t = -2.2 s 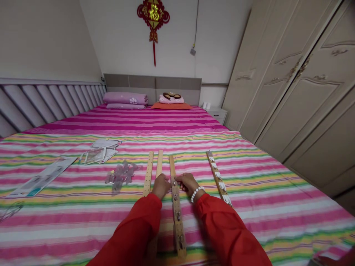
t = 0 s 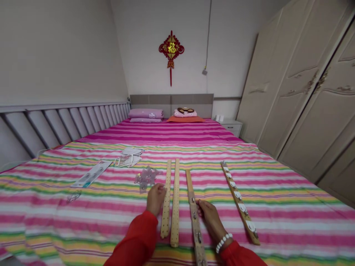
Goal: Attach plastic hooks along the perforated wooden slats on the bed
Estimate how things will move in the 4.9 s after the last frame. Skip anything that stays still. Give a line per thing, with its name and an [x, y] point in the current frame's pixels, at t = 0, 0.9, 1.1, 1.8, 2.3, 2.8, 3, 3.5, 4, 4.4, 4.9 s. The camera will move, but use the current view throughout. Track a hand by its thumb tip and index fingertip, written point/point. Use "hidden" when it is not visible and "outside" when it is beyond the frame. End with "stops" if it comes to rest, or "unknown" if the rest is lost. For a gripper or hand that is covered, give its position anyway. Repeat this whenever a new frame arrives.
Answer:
clear plastic adhesive hook: hidden [155, 188] [169, 193] [192, 193] [191, 186] stops
left hand: [167, 189]/[165, 188] [152, 187]/[151, 192] [165, 193]/[164, 196] [192, 192]/[189, 189] [192, 182]/[188, 182] [190, 184]/[189, 183] [188, 184]/[188, 183] [188, 185]/[188, 183] [193, 187]/[189, 183] [192, 185]/[189, 183] [166, 177]/[166, 177]
right hand: [197, 199]/[197, 205] [198, 199]/[197, 203] [199, 198]/[198, 200] [197, 193]/[197, 195] [194, 186]/[197, 191] [193, 187]/[196, 191] [192, 186]/[196, 191] [191, 188]/[196, 191] [188, 189]/[195, 191] [191, 190]/[196, 191] [195, 188]/[196, 191]

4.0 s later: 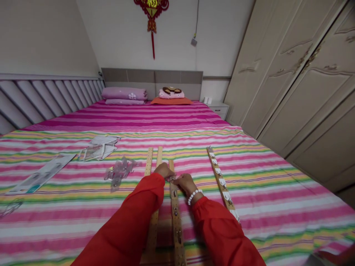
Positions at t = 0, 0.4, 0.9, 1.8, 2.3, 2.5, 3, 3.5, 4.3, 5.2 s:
clear plastic adhesive hook: hidden hidden hidden hidden [139, 181] [146, 183] [164, 187] [172, 169] stops
left hand: [176, 178]/[172, 174] [174, 176]/[171, 174] [143, 170]/[144, 170] [124, 168]/[126, 170] [136, 183]/[135, 185] [141, 187]/[142, 189] [164, 189]/[162, 191] [172, 169]/[169, 170] [169, 167]/[169, 166] [171, 170]/[173, 171]
right hand: [171, 180]/[178, 182] [173, 181]/[178, 183] [178, 179]/[179, 182] [177, 179]/[179, 182] [177, 179]/[180, 182] [175, 178]/[179, 182] [167, 185]/[169, 186] [175, 168]/[177, 169] stops

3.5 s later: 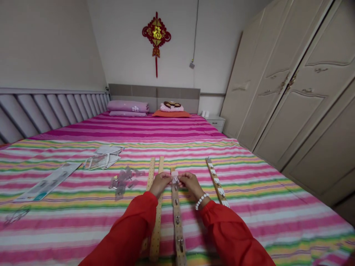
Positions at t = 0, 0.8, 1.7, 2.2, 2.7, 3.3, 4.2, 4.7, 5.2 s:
clear plastic adhesive hook: hidden hidden hidden hidden hidden hidden [157, 186] [171, 184] [173, 169]
right hand: [177, 177]/[179, 178] [176, 176]/[177, 175] [174, 176]/[177, 178] [175, 172]/[178, 177] [180, 174]/[180, 180] [180, 186]/[182, 190] [168, 193]/[170, 194] [172, 185]/[174, 188] [175, 168]/[173, 168]

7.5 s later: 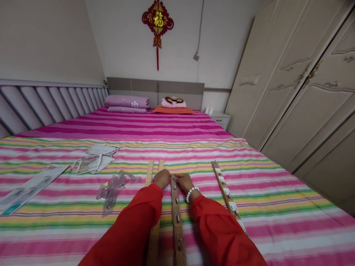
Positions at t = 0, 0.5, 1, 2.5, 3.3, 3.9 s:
wooden slat with a row of clear hooks: [177, 218] [177, 218] [177, 218] [199, 213] [220, 211] [224, 221]
clear plastic adhesive hook: [173, 177] [173, 175] [207, 166] stops
left hand: [171, 179]/[171, 180] [172, 177]/[172, 178] [149, 205]/[150, 200] [116, 230]/[119, 224] [116, 231]/[119, 224] [115, 233]/[118, 228]
right hand: [172, 179]/[173, 176] [176, 178]/[176, 173] [186, 195]/[189, 202] outside outside outside

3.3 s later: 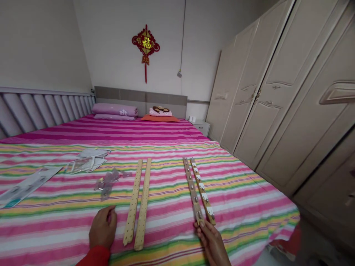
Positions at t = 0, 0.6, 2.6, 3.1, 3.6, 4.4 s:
clear plastic adhesive hook: hidden hidden [105, 189] [114, 190] [120, 196] [153, 222]
left hand: [113, 210]/[115, 208] [112, 212]/[115, 209] [103, 190]/[102, 189] [110, 200]/[109, 194] [119, 202]/[115, 201] [146, 229]/[145, 226]
right hand: [200, 223]/[198, 221] [164, 244]/[161, 247] [166, 232]/[165, 232] [154, 227]/[155, 231] [135, 217]/[136, 218] [156, 214]/[157, 217]

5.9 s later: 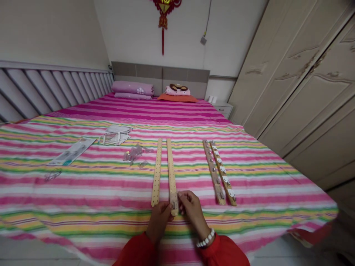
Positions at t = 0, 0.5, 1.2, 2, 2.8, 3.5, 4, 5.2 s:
clear plastic adhesive hook: hidden hidden hidden hidden [157, 184] [171, 196] [174, 196] [173, 186]
left hand: [177, 204]/[175, 207] [177, 206]/[174, 210] [175, 204]/[175, 206] [148, 178]/[148, 180] [155, 184]/[153, 182] [172, 197]/[167, 195] [174, 199]/[173, 200] [167, 189]/[170, 188]
right hand: [179, 191]/[179, 197] [170, 196]/[178, 198] [174, 206]/[175, 205] [181, 200]/[178, 201] [176, 193]/[174, 192] [175, 205]/[177, 195] [179, 194]/[177, 194] [174, 179]/[175, 178]

